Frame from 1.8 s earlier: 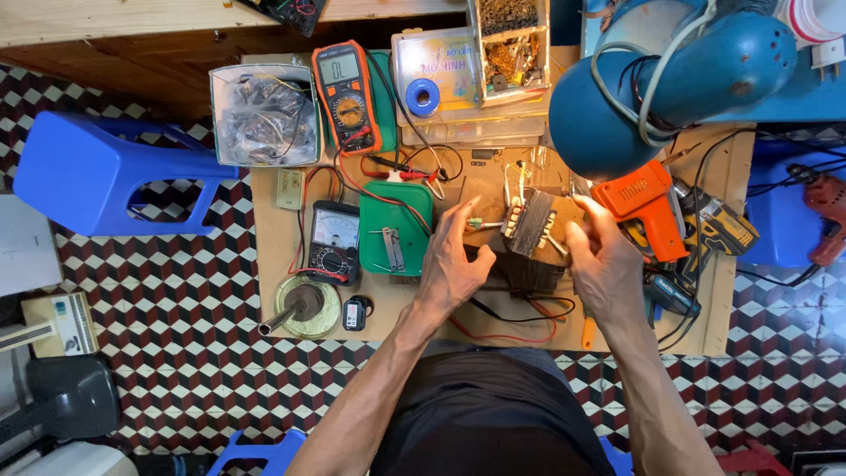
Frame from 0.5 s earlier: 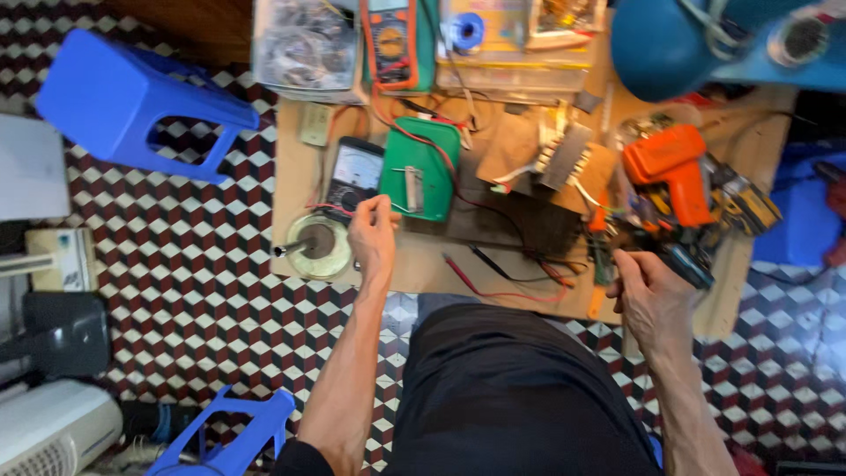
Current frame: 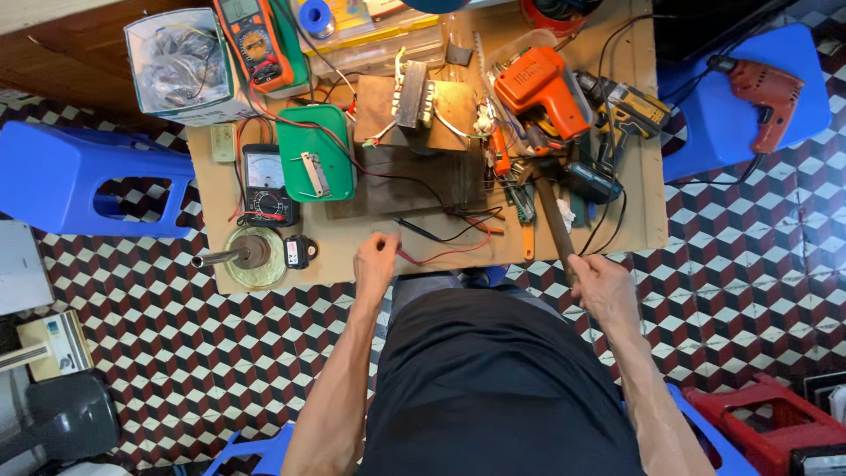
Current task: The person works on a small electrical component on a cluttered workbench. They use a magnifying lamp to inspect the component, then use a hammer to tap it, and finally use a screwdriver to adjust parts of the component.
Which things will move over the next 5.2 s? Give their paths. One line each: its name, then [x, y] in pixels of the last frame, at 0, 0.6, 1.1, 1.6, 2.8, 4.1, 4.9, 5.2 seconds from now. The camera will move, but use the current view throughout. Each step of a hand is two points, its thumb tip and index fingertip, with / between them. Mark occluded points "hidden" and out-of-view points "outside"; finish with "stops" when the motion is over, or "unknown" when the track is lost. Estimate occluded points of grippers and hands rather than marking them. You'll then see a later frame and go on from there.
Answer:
wooden-handled hammer: [554, 222] [555, 199] [527, 207] stops
black and red screwdriver: hidden hidden hidden hidden [507, 163] [356, 144] [343, 84] [367, 90]
left hand: [396, 235]/[392, 243] [406, 288]/[401, 288] [398, 293]/[392, 291] [346, 284]/[341, 281] [371, 229]/[369, 226] [376, 177]/[378, 158] [372, 93]/[372, 88] [391, 101]/[386, 87]
right hand: [573, 261]/[571, 274] [514, 221]/[533, 209] [491, 178]/[488, 176] [484, 149]/[487, 160] [493, 170]/[492, 176] [373, 186]/[374, 158] [406, 152]/[422, 74] [409, 154]/[427, 75]

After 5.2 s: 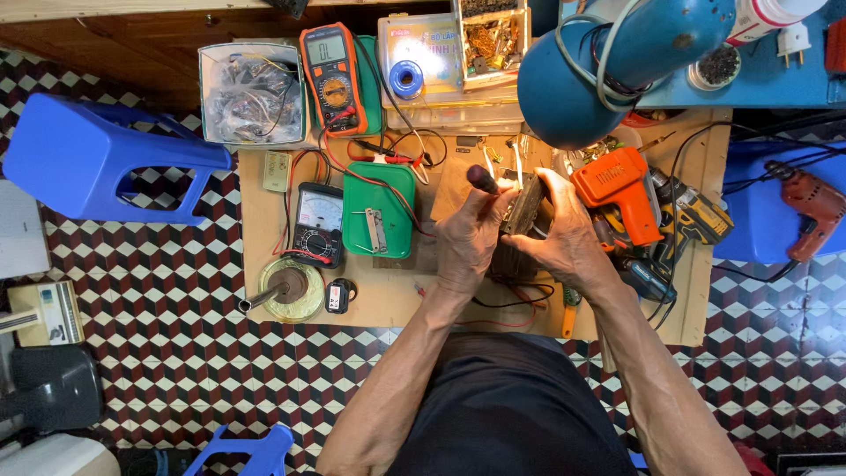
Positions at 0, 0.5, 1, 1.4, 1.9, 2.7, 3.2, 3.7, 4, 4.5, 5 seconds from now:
small transformer with white wires: [524, 206] [529, 207] [536, 207] [543, 203] [536, 203] [531, 207] [526, 189] [520, 178] stops
black and red screwdriver: [484, 181] [587, 264] [464, 169] [602, 260] [620, 226] [596, 222] [572, 223] [568, 232] stops
left hand: [509, 198]/[505, 183] [559, 270]/[564, 250] [476, 203]/[472, 195] [568, 259]/[579, 238] [541, 235]/[488, 181] [540, 229]/[498, 191] [537, 214]/[499, 163] [531, 204]/[493, 148] stops
right hand: [505, 242]/[542, 168] [529, 243]/[554, 181] [518, 248]/[562, 167] [596, 267]/[604, 241] [613, 227]/[628, 211] [599, 219]/[602, 208] [543, 198]/[549, 172] [540, 191]/[540, 179] [540, 187]/[538, 178] [544, 189]/[542, 184] [547, 191]/[544, 184]

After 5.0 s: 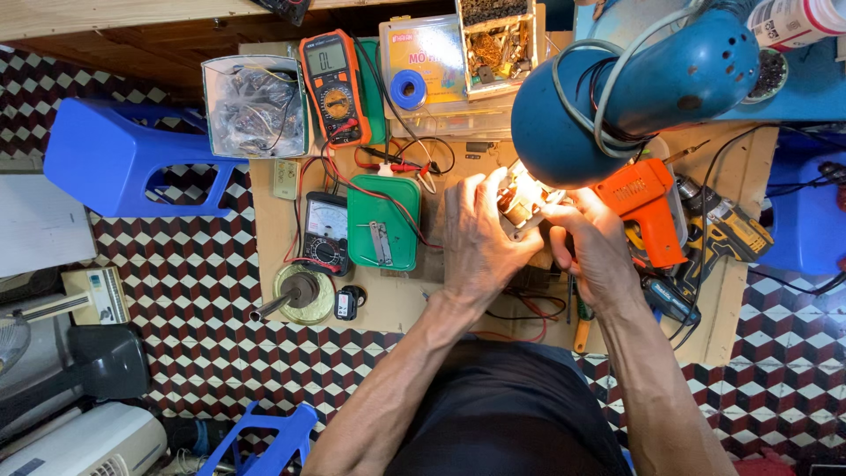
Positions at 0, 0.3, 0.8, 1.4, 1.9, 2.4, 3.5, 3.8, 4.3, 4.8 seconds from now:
small transformer with white wires: [524, 201] [519, 201] [523, 204] [537, 209] [546, 209] [545, 211] [542, 206] stops
black and red screwdriver: [572, 255] [574, 254] [583, 256] [600, 249] [610, 243] [602, 200] [599, 192] stops
left hand: [533, 227]/[498, 170] [532, 230]/[495, 174] [533, 231]/[494, 188] [530, 228]/[523, 208] [543, 222]/[537, 211] [541, 218]/[536, 209] [532, 214]/[532, 192] [526, 215]/[527, 186] stops
right hand: [552, 211]/[551, 201] [564, 205]/[550, 199] [570, 207]/[556, 195] [569, 213]/[567, 202] [577, 216]/[580, 209] [565, 197]/[582, 190] [561, 183]/[565, 188] stops

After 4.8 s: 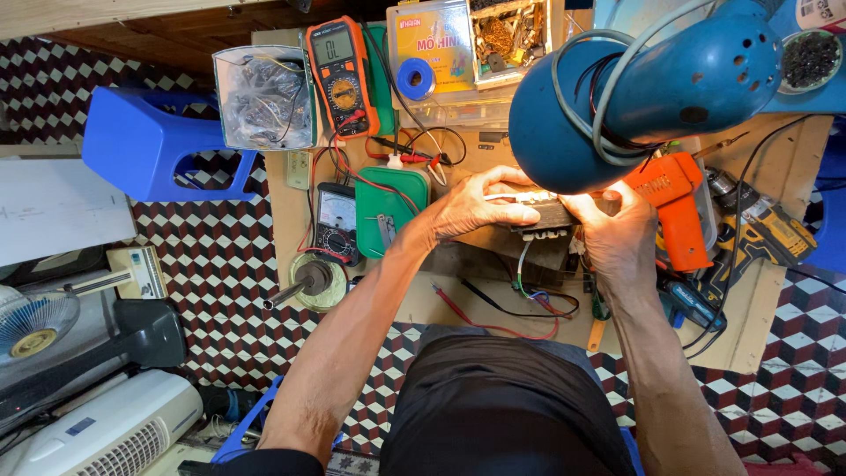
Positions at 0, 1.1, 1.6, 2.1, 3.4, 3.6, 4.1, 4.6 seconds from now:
small transformer with white wires: [541, 212] [539, 215] [541, 214] [541, 211] [529, 214] stops
black and red screwdriver: [601, 204] [587, 209] [584, 205] [587, 212] hidden hidden hidden hidden
left hand: [528, 216]/[532, 183] [533, 225]/[533, 185] [533, 233]/[535, 187] [533, 232]/[537, 186] [533, 243]/[500, 207] stops
right hand: [567, 192]/[571, 195] [561, 209]/[582, 193] [565, 212]/[571, 201] [561, 206]/[565, 191] [542, 219]/[554, 198] [541, 222]/[556, 192] [538, 221]/[549, 210] [537, 221]/[555, 195]

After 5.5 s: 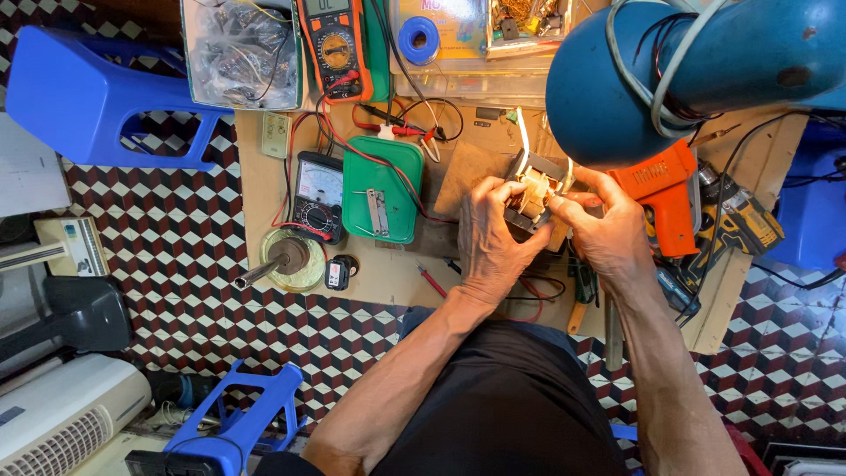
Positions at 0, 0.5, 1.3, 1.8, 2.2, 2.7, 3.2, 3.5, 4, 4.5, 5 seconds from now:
small transformer with white wires: [534, 196] [532, 195] [535, 197] [569, 195] [603, 178] stops
black and red screwdriver: hidden hidden hidden [669, 222] [685, 256] [793, 315] [779, 392] [773, 350] [781, 330] [754, 295] outside
left hand: [548, 224]/[515, 187] [547, 223]/[515, 186] [550, 226]/[518, 187] [569, 217]/[544, 182] [609, 250]/[603, 217] [635, 255]/[637, 243] [659, 356]/[658, 346] [686, 348]/[688, 328] [746, 309]/[747, 305] [766, 264]/[764, 283] outside
right hand: [554, 199]/[567, 173] [552, 200]/[567, 170] [556, 200]/[572, 174] [664, 229]/[655, 200] [673, 249]/[664, 203] [826, 309]/[761, 277] outside/[788, 364] [809, 399]/[786, 373] [817, 380]/[780, 361] outside outside

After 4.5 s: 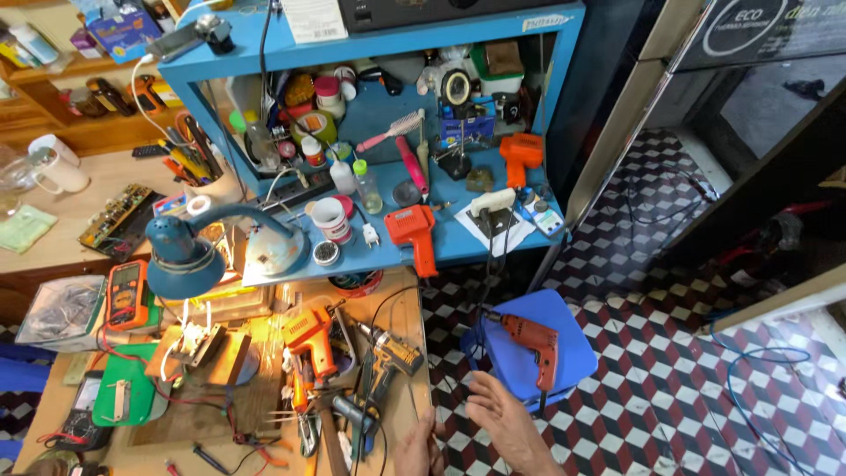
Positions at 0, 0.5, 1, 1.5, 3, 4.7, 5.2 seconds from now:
black and red screwdriver: [434, 443] [428, 368] [443, 224] [448, 181] [494, 221] hidden hidden
clear plastic bag of parts: hidden hidden hidden [491, 43] [491, 43] outside outside
left hand: [427, 412]/[438, 430] [415, 319]/[437, 321] [428, 215]/[440, 208] [445, 176]/[457, 173] [493, 209]/[492, 201] unknown
right hand: [470, 398]/[477, 376] [500, 323]/[495, 321] [525, 116]/[520, 125] [523, 127]/[524, 132] [480, 79]/[495, 60] [477, 4]/outside [498, 5]/outside

